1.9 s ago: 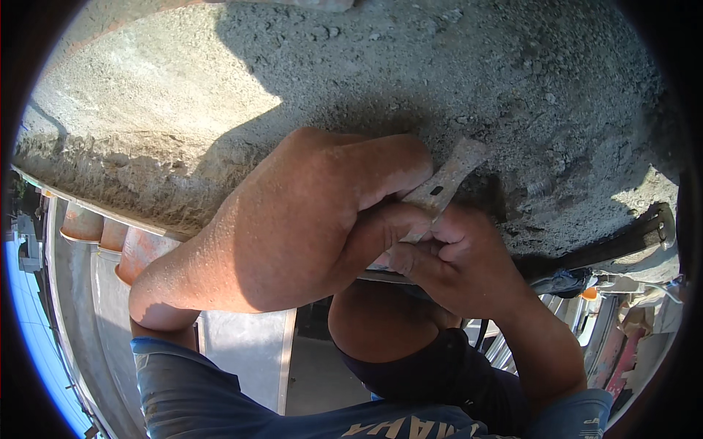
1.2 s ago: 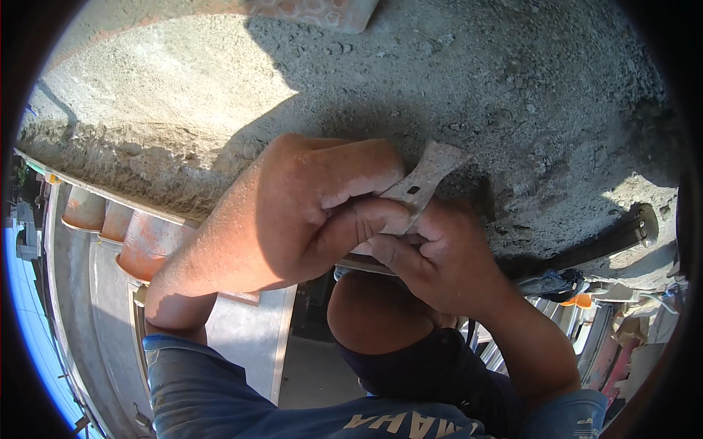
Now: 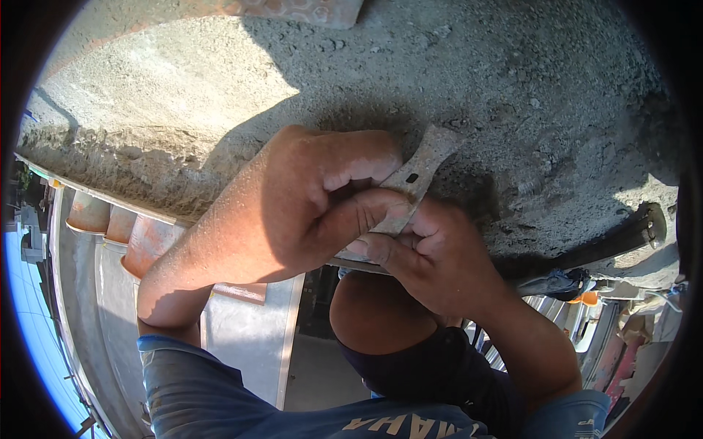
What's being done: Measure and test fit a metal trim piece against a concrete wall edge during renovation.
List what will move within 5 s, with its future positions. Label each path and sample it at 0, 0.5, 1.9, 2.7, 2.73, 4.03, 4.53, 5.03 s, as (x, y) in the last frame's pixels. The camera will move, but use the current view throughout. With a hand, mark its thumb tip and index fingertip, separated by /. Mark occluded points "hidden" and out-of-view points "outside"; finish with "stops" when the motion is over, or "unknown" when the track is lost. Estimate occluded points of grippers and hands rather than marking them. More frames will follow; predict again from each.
flat pointed metal scraper blade: (411, 183) (404, 194) (428, 214) (410, 202) (418, 200) (419, 210) (432, 210) (398, 221)
left hand: (385, 205)/(371, 193) (388, 225)/(373, 208) (387, 248)/(368, 226) (372, 242)/(358, 221) (379, 240)/(365, 219) (383, 252)/(377, 222) (394, 255)/(374, 228) (370, 256)/(364, 231)
right hand: (359, 243)/(357, 223) (353, 251)/(362, 224) (389, 252)/(395, 227) (374, 247)/(382, 218) (380, 245)/(385, 214) (384, 248)/(383, 222) (392, 249)/(389, 219) (372, 252)/(388, 231)

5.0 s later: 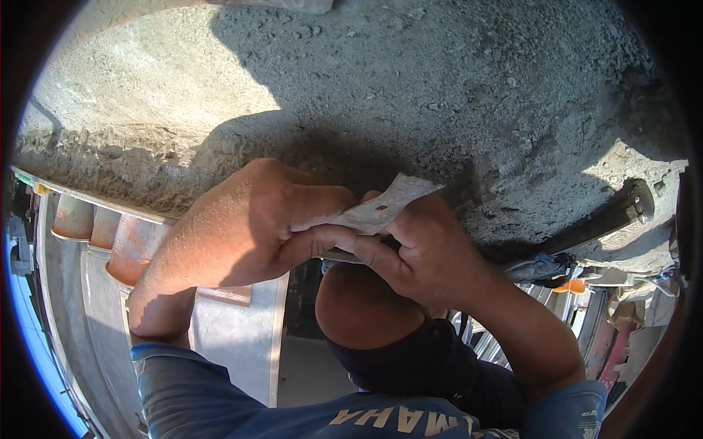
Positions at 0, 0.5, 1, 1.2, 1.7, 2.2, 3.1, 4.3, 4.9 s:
flat pointed metal scraper blade: (377, 211) (455, 236) (418, 277) (404, 323) (427, 223) (422, 290) (432, 208) (382, 236) (375, 237)
left hand: (350, 246)/(342, 221) (422, 268)/(408, 238) (388, 289)/(377, 264) (376, 299)/(379, 283) (390, 253)/(384, 220) (370, 287)/(368, 270) (387, 255)/(392, 219) (369, 260)/(372, 245) (361, 257)/(368, 245)
right hand: (352, 244)/(368, 222) (416, 261)/(430, 250) (410, 277)/(422, 266) (408, 287)/(413, 280) (406, 253)/(425, 243) (401, 283)/(406, 268) (434, 234)/(420, 154) (500, 170)/(459, 234) (502, 211)/(456, 252)

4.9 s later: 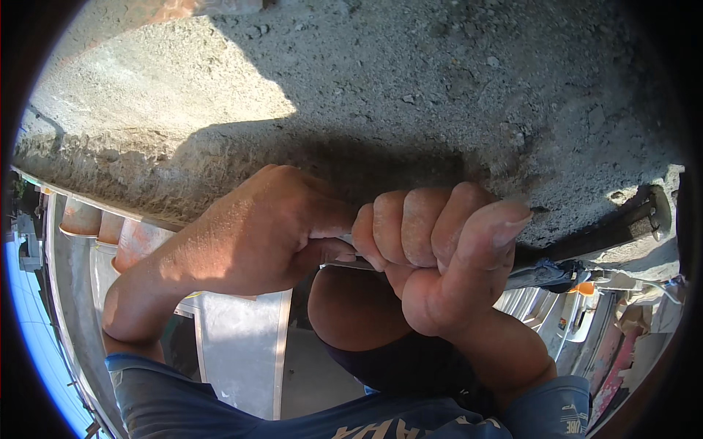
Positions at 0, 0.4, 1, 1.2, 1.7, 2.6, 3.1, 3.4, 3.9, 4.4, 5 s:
flat pointed metal scraper blade: (351, 241) (373, 252) (327, 236) (318, 236) (303, 213) (279, 221) (359, 246) (347, 255) (331, 252) (350, 260) (345, 270)
left hand: (345, 260)/(352, 248) (368, 260)/(363, 249) (290, 236)/(298, 223) (285, 233)/(294, 220) (293, 224)/(292, 217) (275, 238)/(280, 229) (327, 252)/(339, 246) (340, 256)/(341, 251) (324, 253)/(320, 250) (342, 264)/(330, 256) (250, 260)/(213, 209)
right hand: (482, 221)/(435, 261) (524, 268)/(456, 267) (446, 133)/(376, 215) (465, 130)/(382, 215) (497, 229)/(401, 267) (507, 261)/(380, 277) (544, 272)/(452, 289) (501, 286)/(435, 296) (464, 271)/(417, 290) (477, 303)/(426, 298) (606, 296)/(475, 321)

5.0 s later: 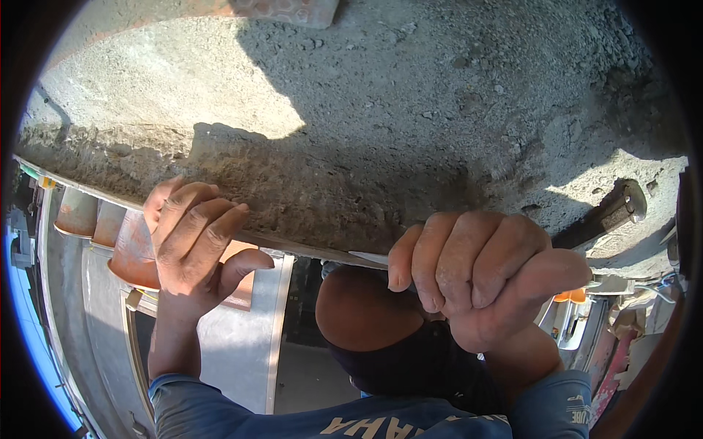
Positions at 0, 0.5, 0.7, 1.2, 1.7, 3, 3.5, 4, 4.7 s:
flat pointed metal scraper blade: (376, 259) (183, 211) (269, 221) (409, 239) (352, 239) (348, 223) (425, 254) (438, 281) (420, 262)
left hand: (270, 257)/(237, 205) (159, 214)/(143, 169) (158, 216)/(144, 173) (296, 262)/(262, 204) (318, 270)/(301, 245) (265, 212)/(267, 203) (343, 235)/(343, 225) (372, 264)/(373, 246) (317, 269)/(294, 246)
right hand: (598, 269)/(489, 302) (236, 121)/(230, 199) (439, 157)/(356, 223) (589, 251)/(500, 270) (502, 199)/(443, 239) (308, 220)/(292, 198) (391, 244)/(374, 220) (428, 287)/(404, 257) (410, 268)/(380, 237)

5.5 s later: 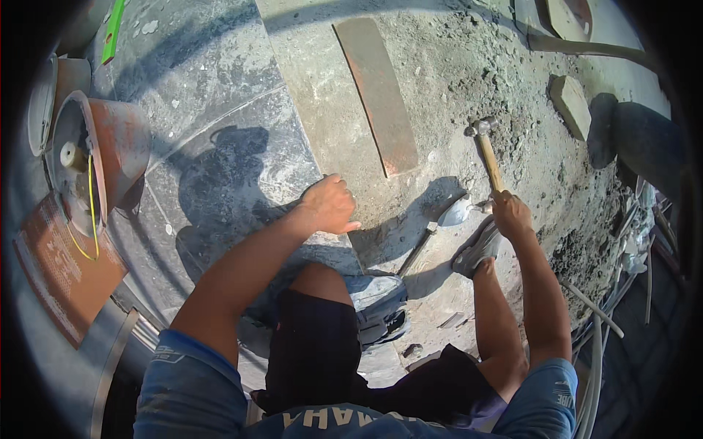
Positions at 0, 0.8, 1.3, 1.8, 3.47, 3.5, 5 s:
long dark tile trim strip: (377, 93) (369, 89) (338, 117) (311, 161) (306, 156) (306, 156) (297, 172)
wooden-handled hammer: (489, 157) (506, 179) (506, 179) (506, 179) (506, 179) (506, 179) hidden
left hand: (354, 227)/(334, 210) (340, 213)/(323, 197) (369, 234)/(359, 235) (361, 235)/(353, 237) (174, 158)/(155, 131) (182, 136)/(163, 110) (291, 105)/(280, 88)
right hand: (491, 205)/(489, 199) (382, 148)/(406, 127) (357, 179)/(364, 169) (341, 210)/(345, 201) (373, 155)/(383, 157) (382, 136)/(390, 138) (332, 227)/(335, 236)

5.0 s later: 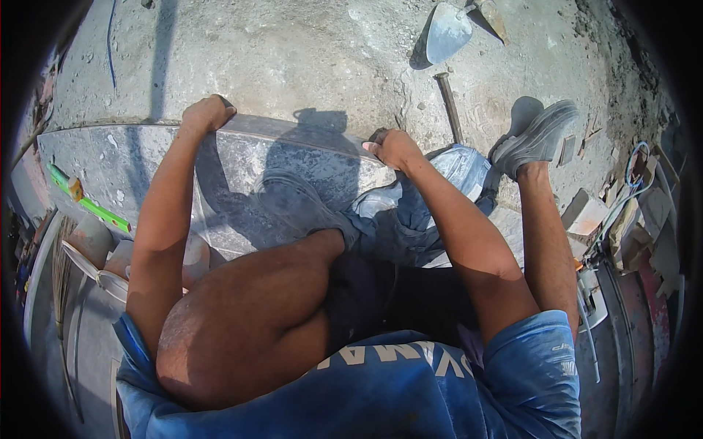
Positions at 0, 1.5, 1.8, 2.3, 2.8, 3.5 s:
long dark tile trim strip: (299, 132) (292, 163) stops
left hand: (230, 110)/(215, 109) (224, 126)/(202, 124) (217, 124)/(201, 126) (218, 125)/(205, 123) (210, 129)/(202, 120) (220, 136)/(203, 126)
right hand: (361, 146)/(378, 148) (365, 159)/(375, 154) (368, 158)/(377, 153) (367, 159)/(378, 155) (363, 166)/(372, 158) (368, 165)/(376, 155)

